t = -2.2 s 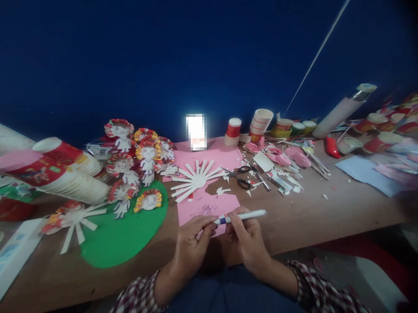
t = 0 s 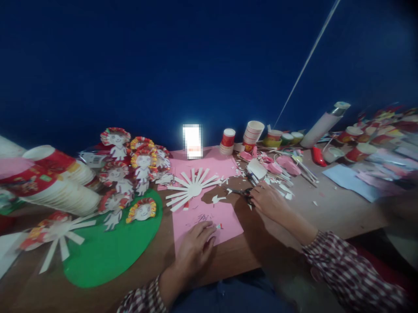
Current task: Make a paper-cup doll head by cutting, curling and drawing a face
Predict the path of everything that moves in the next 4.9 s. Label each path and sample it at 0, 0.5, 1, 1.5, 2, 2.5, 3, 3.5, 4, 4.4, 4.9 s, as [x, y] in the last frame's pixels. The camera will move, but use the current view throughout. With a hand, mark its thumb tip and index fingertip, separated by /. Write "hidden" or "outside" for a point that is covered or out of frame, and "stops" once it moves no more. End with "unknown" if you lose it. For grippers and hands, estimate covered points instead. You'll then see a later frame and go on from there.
black scissors: [246, 195] [251, 200] [257, 202] stops
thin wooden stick: hidden hidden hidden hidden hidden hidden [205, 235] [237, 229] [242, 222] [245, 215] [244, 215]
left hand: [211, 238]/[216, 230] [211, 237]/[215, 229] [210, 236]/[216, 229] [211, 237]/[216, 230] [211, 237]/[216, 230] [211, 237]/[216, 229] [212, 231]/[217, 239] [225, 247]/[229, 245] [209, 246]/[210, 234] [201, 194]/[201, 193] [181, 202]/[176, 206]
right hand: [252, 198]/[253, 198] [261, 204]/[261, 203] [268, 185]/[267, 186] [270, 172]/[274, 172] [289, 163]/[291, 164] unknown

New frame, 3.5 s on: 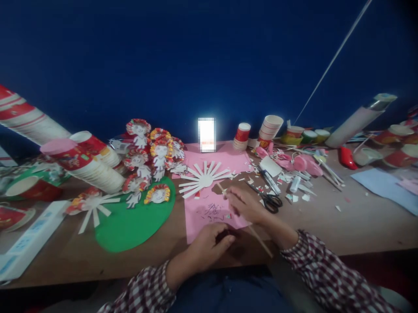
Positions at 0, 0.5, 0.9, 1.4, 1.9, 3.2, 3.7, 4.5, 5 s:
thin wooden stick: [246, 221] [252, 216] [255, 210] [254, 209] [255, 210] [255, 209] [259, 202] [235, 186] [234, 185]
paper cup cut into radial strips: [205, 180] [205, 180] [209, 177] [207, 180] [207, 180] [214, 206] [215, 204] [213, 209] [213, 211]
left hand: [232, 235]/[237, 235] [217, 234]/[218, 223] [212, 185]/[212, 184] [193, 190]/[188, 194] [192, 192]/[186, 194] [207, 181]/[206, 181] [209, 181]/[205, 181] [209, 183]/[211, 184] [209, 183]/[209, 182]
right hand: [228, 195]/[226, 202] [230, 197]/[233, 200] [236, 187]/[236, 192] [235, 188]/[236, 193] [235, 188]/[237, 193] [238, 183]/[237, 188] [245, 174]/[242, 174] [222, 186]/[216, 181] [223, 186]/[217, 182]

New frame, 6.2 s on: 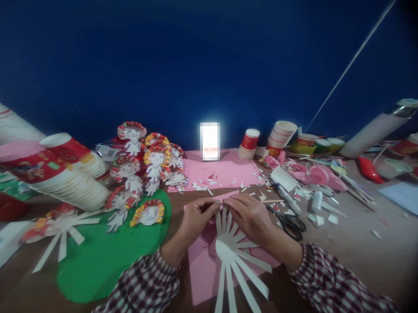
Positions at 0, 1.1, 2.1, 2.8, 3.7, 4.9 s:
thin wooden stick: [251, 203] [255, 205] [257, 209] [258, 213] stops
paper cup cut into radial strips: [226, 247] [228, 251] [228, 254] [224, 254] stops
left hand: [221, 205]/[221, 204] [219, 204]/[220, 209] [219, 207]/[222, 212] [222, 208]/[225, 211] [222, 211]/[225, 213] [221, 213]/[221, 215]
right hand: [231, 207]/[224, 203] [231, 210]/[221, 207] [227, 209]/[224, 209] [228, 209]/[225, 212] stops

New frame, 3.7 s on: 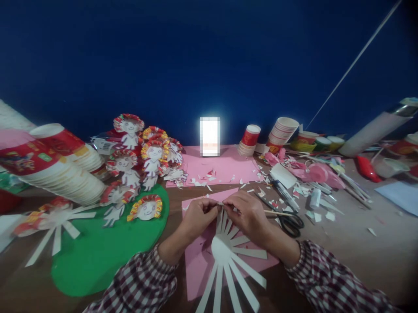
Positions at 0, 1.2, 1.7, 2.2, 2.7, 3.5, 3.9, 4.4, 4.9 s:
paper cup cut into radial strips: [222, 250] [221, 251] [222, 251] [223, 249] [223, 246] [224, 243] stops
left hand: [221, 207]/[224, 209] [220, 209]/[220, 211] [223, 205]/[221, 212] [221, 205]/[221, 209] [221, 206]/[222, 206] [222, 205]/[218, 194] [220, 202]/[222, 202] [220, 202]/[221, 211] [220, 204]/[221, 212]

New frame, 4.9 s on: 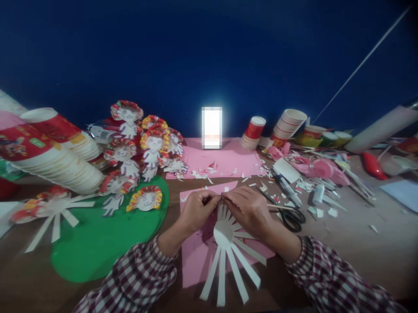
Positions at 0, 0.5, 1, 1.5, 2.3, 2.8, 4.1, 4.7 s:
paper cup cut into radial strips: [223, 233] [223, 230] [224, 231] [222, 229] [223, 228] [223, 226] [224, 223] [223, 222]

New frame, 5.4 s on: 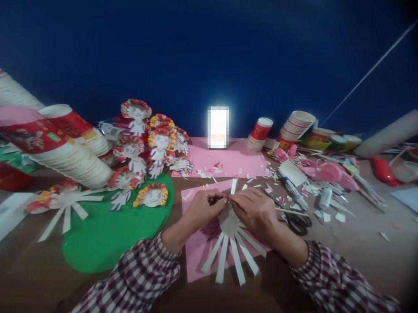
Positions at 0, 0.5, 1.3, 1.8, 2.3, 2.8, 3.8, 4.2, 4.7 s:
left hand: [227, 201]/[230, 202] [227, 198]/[228, 203] [226, 202]/[227, 193] [223, 203]/[230, 202] [226, 198]/[230, 200] [226, 200]/[228, 194] [227, 199]/[231, 198] [226, 198]/[229, 202] [228, 200]/[230, 201]

